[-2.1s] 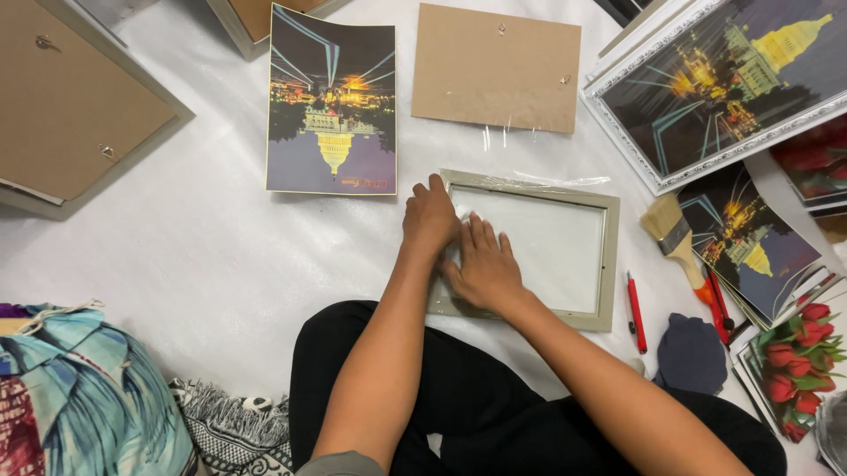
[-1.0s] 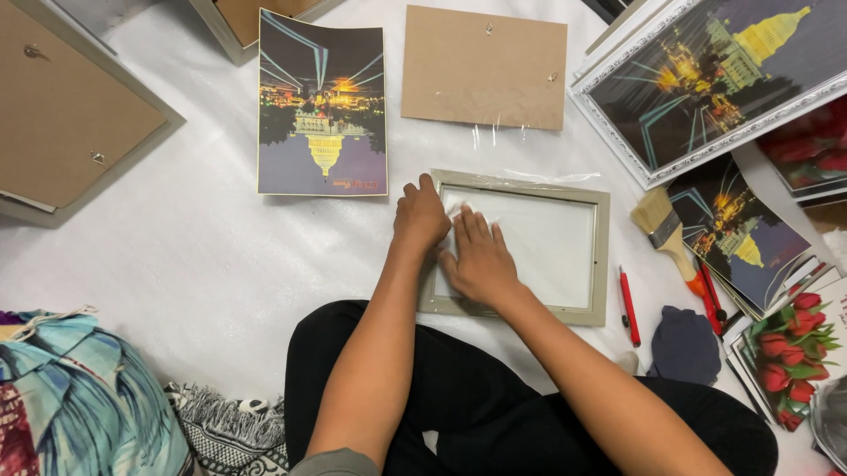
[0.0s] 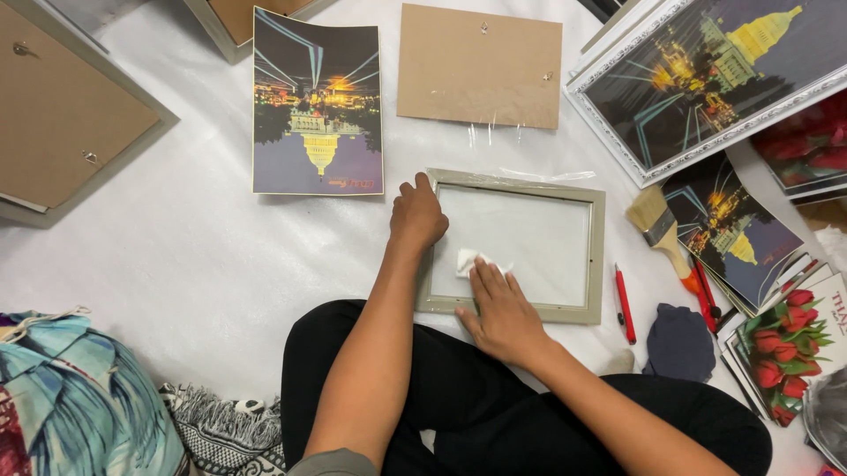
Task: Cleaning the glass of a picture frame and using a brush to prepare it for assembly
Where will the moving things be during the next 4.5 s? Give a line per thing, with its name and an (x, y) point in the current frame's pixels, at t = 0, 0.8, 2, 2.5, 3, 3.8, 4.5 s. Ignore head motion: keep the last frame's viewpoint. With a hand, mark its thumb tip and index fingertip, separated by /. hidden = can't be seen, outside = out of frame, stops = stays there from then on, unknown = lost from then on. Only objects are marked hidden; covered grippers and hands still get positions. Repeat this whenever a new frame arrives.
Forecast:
white tissue: (471, 263) (492, 263) (519, 215) (516, 282) (537, 198) (554, 263) (553, 204)
left hand: (430, 218)/(419, 187) (430, 217)/(417, 183) (431, 216)/(418, 179) (429, 214)/(417, 178) (428, 211)/(418, 177) (560, 305)/(553, 261) (576, 262)/(547, 210)
right hand: (457, 310)/(473, 273) (476, 312)/(495, 272) (504, 260)/(523, 225) (497, 342)/(520, 294) (511, 237)/(540, 207) (614, 217)/(611, 197) (657, 203)/(635, 185)

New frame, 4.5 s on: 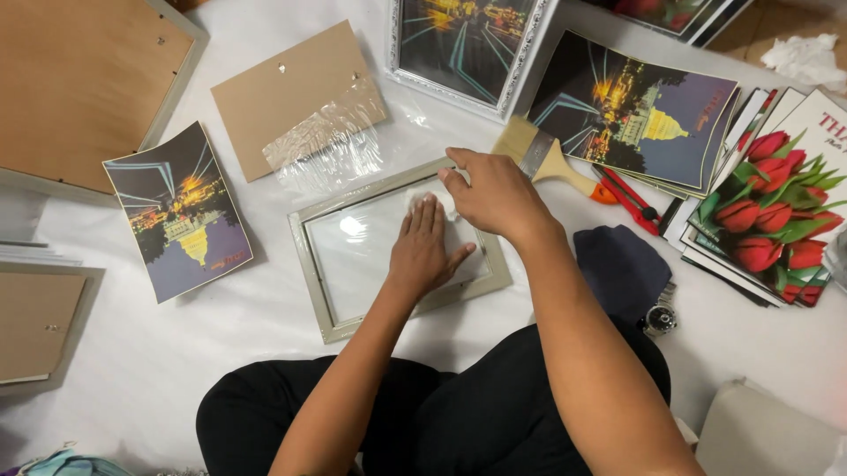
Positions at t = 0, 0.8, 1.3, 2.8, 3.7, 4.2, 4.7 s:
white tissue: (430, 201) (435, 205) hidden (443, 265) (424, 285) (406, 213) (406, 298)
left hand: (474, 245)/(437, 206) (471, 241)/(446, 230) (452, 208)/(453, 198) (484, 300)/(444, 264) (469, 318)/(424, 282) (432, 234)/(398, 205) (454, 335)/(404, 296)
right hand: (453, 175)/(452, 159) (456, 164)/(460, 148) (450, 170)/(458, 145) (431, 207)/(435, 191) (435, 212)/(438, 212) (439, 240)/(446, 233) (446, 242)/(451, 244)

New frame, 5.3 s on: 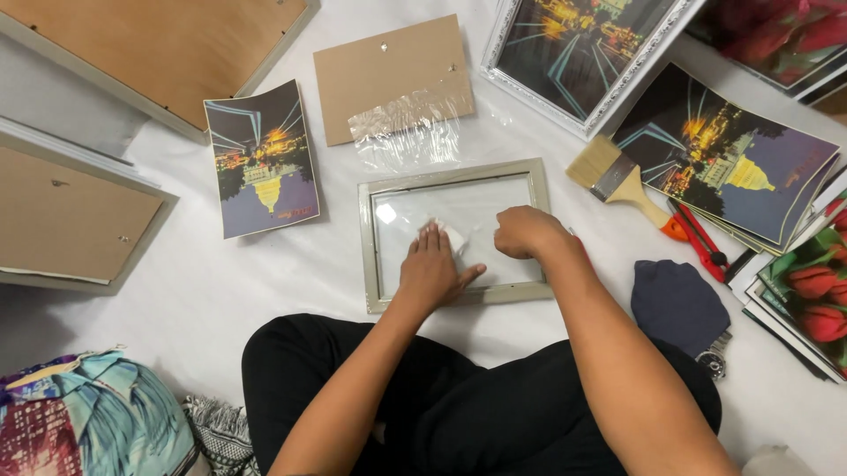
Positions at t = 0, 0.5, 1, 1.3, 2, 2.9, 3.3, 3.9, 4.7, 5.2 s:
white tissue: (445, 235) (437, 239) (425, 270) (421, 251) (408, 288) (407, 286) (410, 230) (436, 288) (459, 250) (469, 223)
left hand: (484, 266)/(441, 233) (472, 262)/(430, 230) (465, 296)/(421, 265) (458, 275)/(414, 244) (455, 313)/(405, 287) (450, 309)/(403, 287) (453, 248)/(408, 232) (494, 353)/(438, 288) (505, 312)/(455, 246) (512, 273)/(466, 218)
right hand: (505, 234)/(510, 232) (499, 234)/(504, 219) (497, 236)/(503, 219) (494, 238)/(502, 219) (494, 240)/(502, 220) (495, 240)/(501, 220) (493, 239)/(500, 220) (495, 236)/(498, 218) stops

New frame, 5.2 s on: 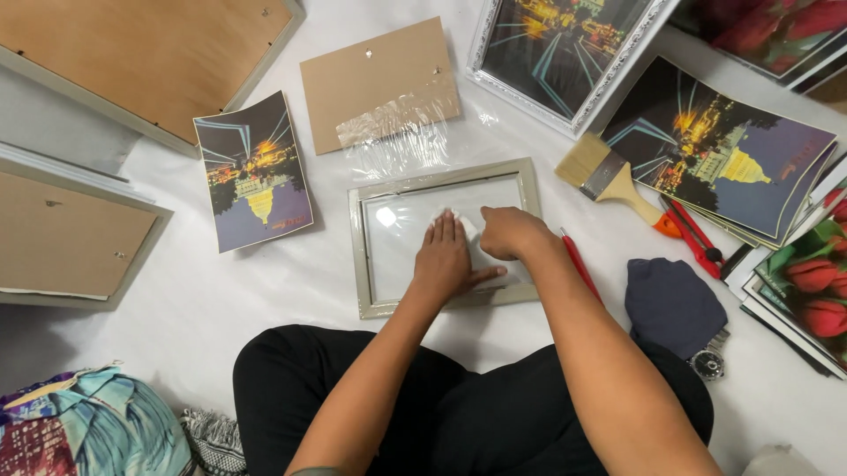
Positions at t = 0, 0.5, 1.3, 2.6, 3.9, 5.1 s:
white tissue: (459, 225) (473, 262) (503, 229) (519, 273) (427, 203) (471, 286)
left hand: (503, 274)/(457, 220) (522, 333)/(472, 260) (543, 287)/(499, 221) (556, 347)/(513, 267) (471, 233)/(420, 201) (470, 292)/(472, 287)
right hand: (488, 238)/(488, 214) (504, 212)/(504, 192) (514, 198)/(515, 179) (506, 202)/(507, 182) (499, 209)/(503, 187) (503, 212)/(506, 183)

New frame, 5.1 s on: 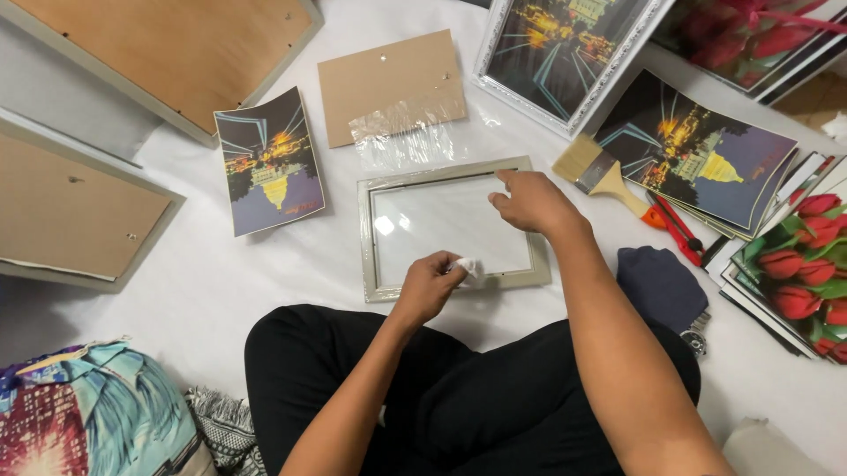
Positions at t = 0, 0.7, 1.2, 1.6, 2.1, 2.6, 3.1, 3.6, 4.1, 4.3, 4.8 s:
white tissue: (467, 268) (605, 250) stops
wooden paintbrush with orange tip: (602, 175) (602, 175) (610, 189) (641, 141) (519, 129) (452, 226) (391, 275) (378, 272) (469, 239) (500, 221) (485, 217)
left hand: (466, 273)/(467, 271) (589, 217)/(584, 185) (630, 212)/(634, 204) (614, 160)/(620, 138) (514, 147)/(514, 127) (381, 258)/(354, 227) (378, 229)/(358, 228) (393, 226)/(373, 228) (386, 223)/(371, 226) (389, 221)/(374, 224) (378, 220)/(374, 226)
right hand: (499, 198)/(503, 176) (509, 165)/(505, 148) (509, 162)/(507, 148) (542, 119)/(540, 106) (498, 148)/(507, 118) (459, 228)/(457, 215) (405, 280)/(401, 261) (396, 287)/(391, 266) (489, 247)/(486, 234) (513, 227)/(516, 217) (499, 225)/(496, 210)

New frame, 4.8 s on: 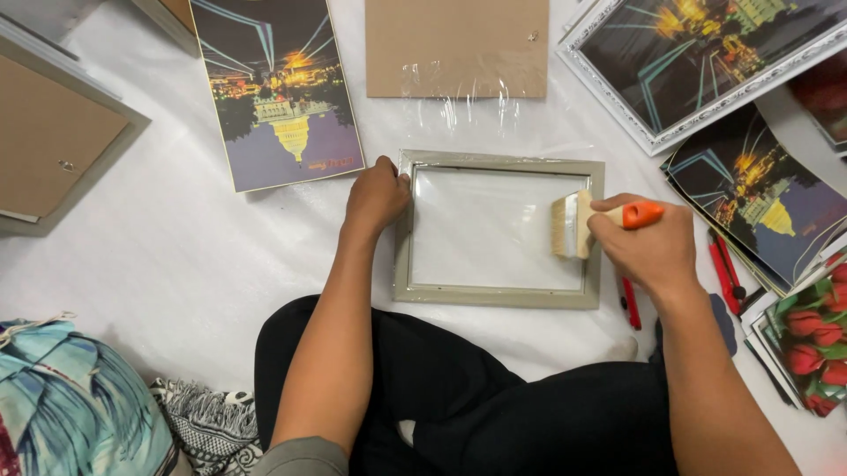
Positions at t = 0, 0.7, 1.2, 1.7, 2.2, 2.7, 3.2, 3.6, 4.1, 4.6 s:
wooden paintbrush with orange tip: (596, 221) (444, 255) (477, 198) (612, 190) (562, 242) (422, 242) (482, 188) (617, 190) (576, 259) (431, 240)
right hand: (590, 226)/(588, 208) (443, 243)/(447, 240) (487, 205)/(486, 188) (611, 201)/(613, 179) (551, 256)/(554, 246) (420, 239)/(421, 231) (494, 189)/(488, 174) (626, 194)/(627, 175) (568, 266)/(569, 254) (434, 241)/(430, 230)

